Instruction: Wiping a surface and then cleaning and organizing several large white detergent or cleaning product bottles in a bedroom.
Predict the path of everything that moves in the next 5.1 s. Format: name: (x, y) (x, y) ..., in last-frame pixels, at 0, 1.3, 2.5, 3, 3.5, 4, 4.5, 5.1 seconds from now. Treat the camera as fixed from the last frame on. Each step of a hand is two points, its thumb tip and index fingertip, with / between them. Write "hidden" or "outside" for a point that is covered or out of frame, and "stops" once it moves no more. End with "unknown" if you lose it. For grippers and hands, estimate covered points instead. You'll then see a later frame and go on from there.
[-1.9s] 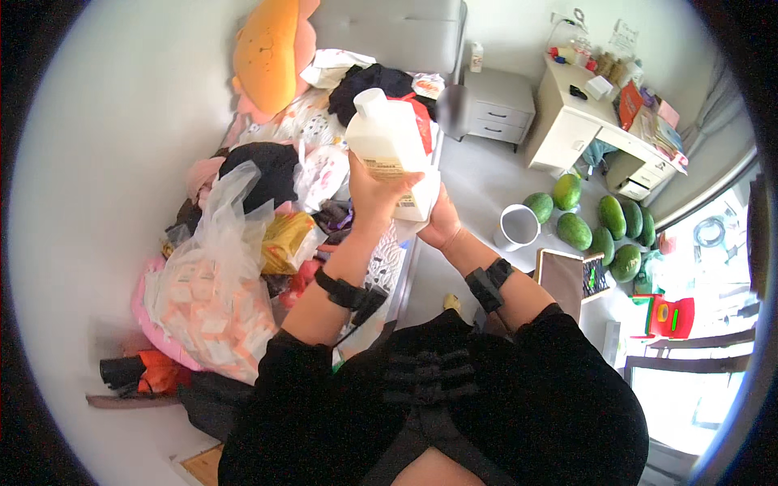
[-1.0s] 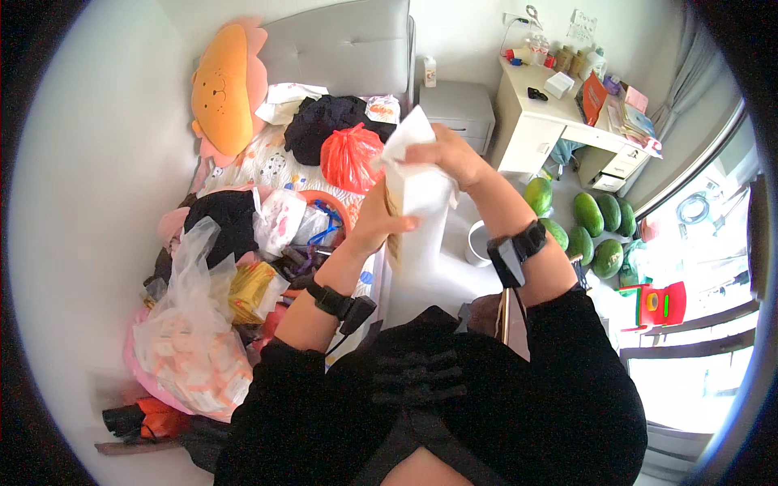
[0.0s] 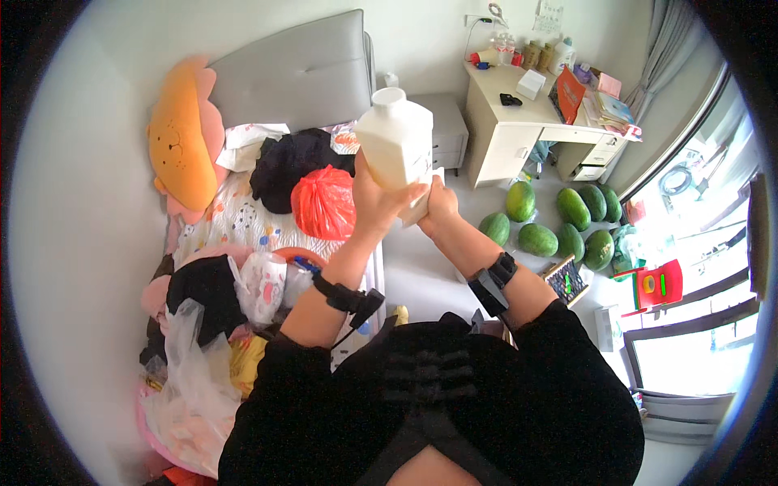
large white detergent bottle: (396, 146) (404, 66) (401, 18) (391, 24) (410, 51) (410, 61) (406, 74) (403, 80)
white wet wipe: (422, 202) (417, 52) (427, 40) (437, 55) (444, 69) (420, 69) (418, 87) (407, 87)
left hand: (424, 183)/(390, 141) (401, 83)/(402, 77) (410, 40)/(407, 34) (397, 42)/(403, 40) (416, 76)/(411, 66) (416, 84)/(406, 76) (381, 117)/(375, 116) (376, 129)/(371, 130)
right hand: (434, 177)/(419, 177) (422, 70)/(407, 75) (419, 44)/(423, 44) (420, 53)/(412, 63) (431, 57)/(431, 59) (412, 68)/(422, 70) (410, 85)/(412, 80) (406, 89)/(408, 84)

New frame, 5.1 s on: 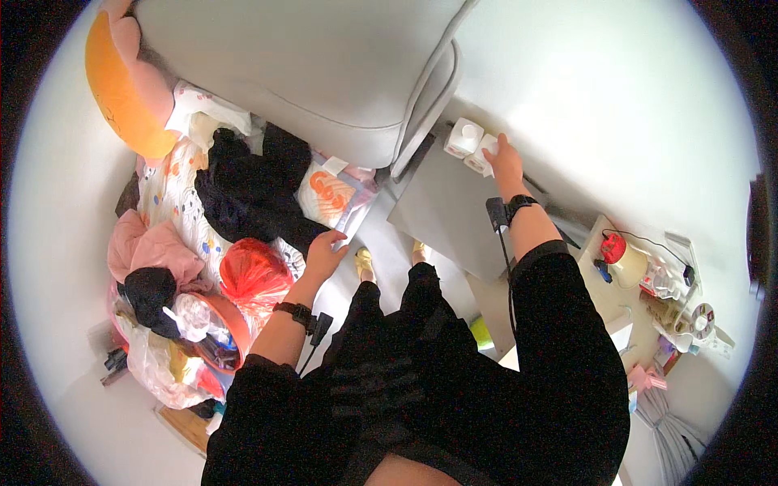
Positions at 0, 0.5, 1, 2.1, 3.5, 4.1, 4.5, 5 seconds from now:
white wet wipe: (491, 146) (494, 146) (375, 209) (243, 431) (216, 439) (208, 415) (215, 421) (224, 423)
left hand: (347, 249)/(344, 239) (331, 265)/(328, 256) (272, 296)/(271, 295) (246, 442)/(248, 436) (219, 451)/(221, 448) (213, 421)/(211, 424) (213, 419)/(211, 420) (206, 440)/(199, 435)
right hand: (485, 152)/(501, 139) (495, 156)/(512, 140) (377, 203)/(378, 201) (235, 427)/(240, 426) (217, 436)/(219, 437) (201, 411)/(202, 412) (208, 418)/(209, 417) (216, 419)/(216, 417)

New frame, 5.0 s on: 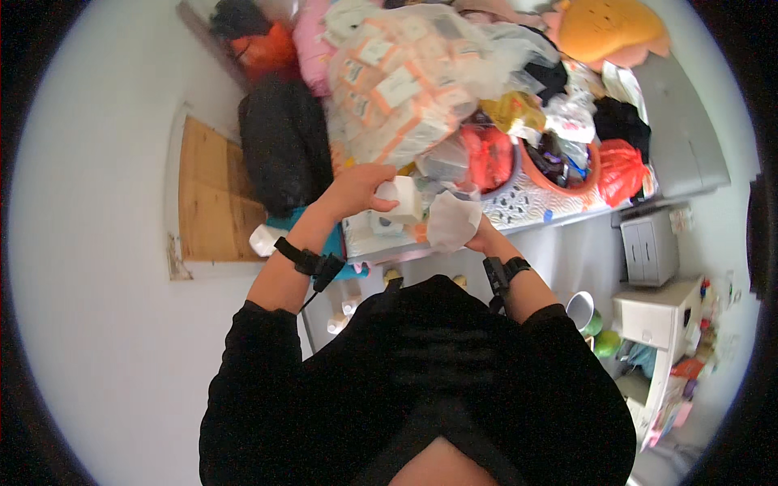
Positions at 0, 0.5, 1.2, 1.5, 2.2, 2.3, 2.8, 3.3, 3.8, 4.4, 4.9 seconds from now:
large white detergent bottle: (394, 203) (596, 220) (618, 219) (626, 249) (644, 252) (640, 244) (647, 240) (669, 212) (672, 225) (668, 214) (642, 214)
white wet wipe: (452, 221) (581, 250) (647, 216) (665, 249) (670, 270) (671, 249) (669, 250) (655, 248) (632, 253) (651, 261) (674, 201)
left hand: (393, 203)/(385, 182) (597, 228)/(605, 183) (619, 242)/(632, 201) (628, 257)/(648, 238) (640, 261)/(657, 244) (642, 256)/(658, 236) (638, 243)/(658, 223) (669, 227)/(676, 199) (665, 235)/(684, 213) (663, 221)/(674, 212) (661, 194)/(660, 202)
right hand: (462, 201)/(445, 201) (589, 228)/(575, 210) (653, 230)/(655, 224) (672, 254)/(664, 224) (673, 272)/(668, 258) (674, 259)/(673, 253) (669, 234)/(667, 248) (655, 239)/(659, 233) (649, 239)/(642, 221) (662, 250)/(662, 227) (670, 208)/(679, 218)

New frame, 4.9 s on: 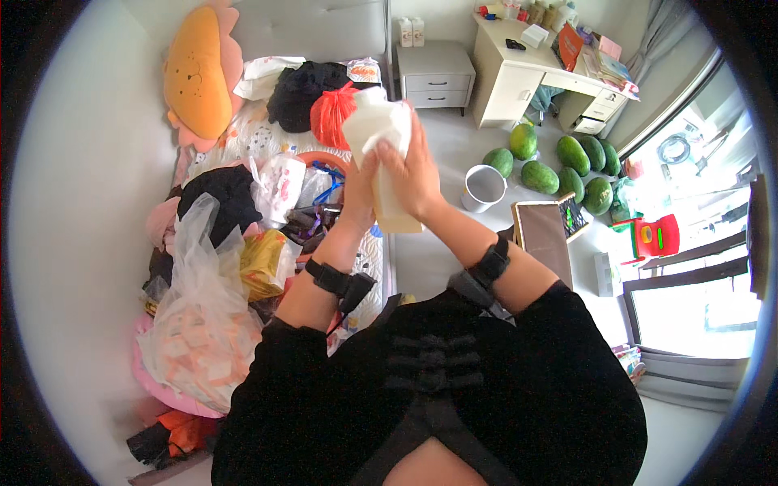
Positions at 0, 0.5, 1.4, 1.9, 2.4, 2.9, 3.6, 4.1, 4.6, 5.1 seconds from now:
large white detergent bottle: (388, 170) (333, 139) (390, 116) (411, 21) outside outside outside outside (429, 12) (427, 15)
white wet wipe: (377, 126) (390, 161) (397, 95) (431, 38) (439, 41) (418, 26) (427, 5) (433, 17) (437, 30) (434, 32)
left hand: (363, 148)/(377, 136) (325, 141)/(340, 126) (386, 120)/(393, 111) (378, 35)/(400, 38) (395, 9)/(389, 8) outside (417, 18)/(408, 3) (414, 27)/(409, 17) (382, 45)/(377, 47) (382, 50)/(377, 51)
right hand: (384, 145)/(402, 114) (387, 140)/(381, 157) (401, 86)/(407, 80) (430, 40)/(409, 48) (418, 28)/(403, 25) (414, 15)/(401, 17) (419, 4)/(428, 6) (427, 18)/(432, 17) (434, 31)/(437, 28) (432, 33)/(434, 29)

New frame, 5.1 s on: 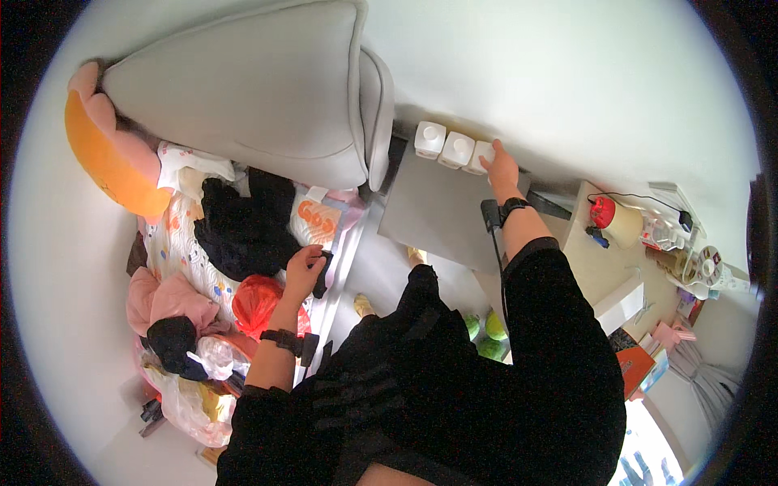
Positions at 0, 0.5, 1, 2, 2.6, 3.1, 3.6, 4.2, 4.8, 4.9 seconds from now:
white wet wipe: (489, 154) (425, 188) (360, 225) (287, 450) (296, 480) (296, 485) (281, 485) (256, 473) stops
left hand: (324, 261)/(320, 249) (316, 266)/(313, 256) (276, 310)/(272, 303) (290, 458)/(291, 452) (293, 483)/(296, 478) outside outside (271, 467)/(274, 468) (262, 458)/(260, 462) (257, 460)/(252, 462)
right hand: (481, 159)/(495, 142) (489, 164)/(501, 149) (348, 230)/(341, 225) (279, 447)/(278, 446) (300, 482)/(301, 480) (282, 484)/(287, 482) (276, 485)/(279, 485) (257, 475)/(257, 473) (254, 468)/(252, 466) (251, 469)/(250, 469)

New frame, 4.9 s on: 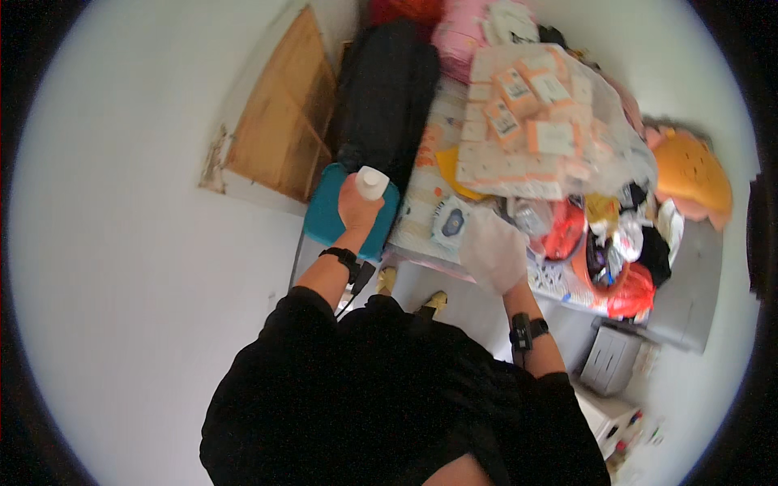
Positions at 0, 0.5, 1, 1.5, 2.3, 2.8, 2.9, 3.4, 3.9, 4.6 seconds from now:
large white detergent bottle: (371, 185) (535, 271) (540, 298) (513, 279) (501, 251) (512, 235) (514, 228) (526, 207) (543, 237) (579, 269)
white wet wipe: (494, 250) (540, 268) (545, 297) (521, 276) (509, 244) (526, 241) (528, 237) (534, 222) (535, 250) (534, 289)
left hand: (379, 197)/(363, 178) (530, 281)/(538, 254) (527, 308)/(539, 285) (497, 294)/(513, 265) (481, 276)/(497, 244) (508, 258)/(505, 192) (504, 253)/(502, 192) (529, 230)/(510, 178) (554, 254)/(540, 196) (581, 293)/(588, 229)
right hand: (479, 233)/(481, 230) (539, 263)/(546, 254) (550, 290)/(549, 286) (519, 275)/(519, 265) (496, 255)/(508, 236) (533, 215)/(538, 207) (539, 207)/(544, 201) (515, 229)/(533, 204) (546, 241)/(529, 221) (549, 260)/(526, 240)

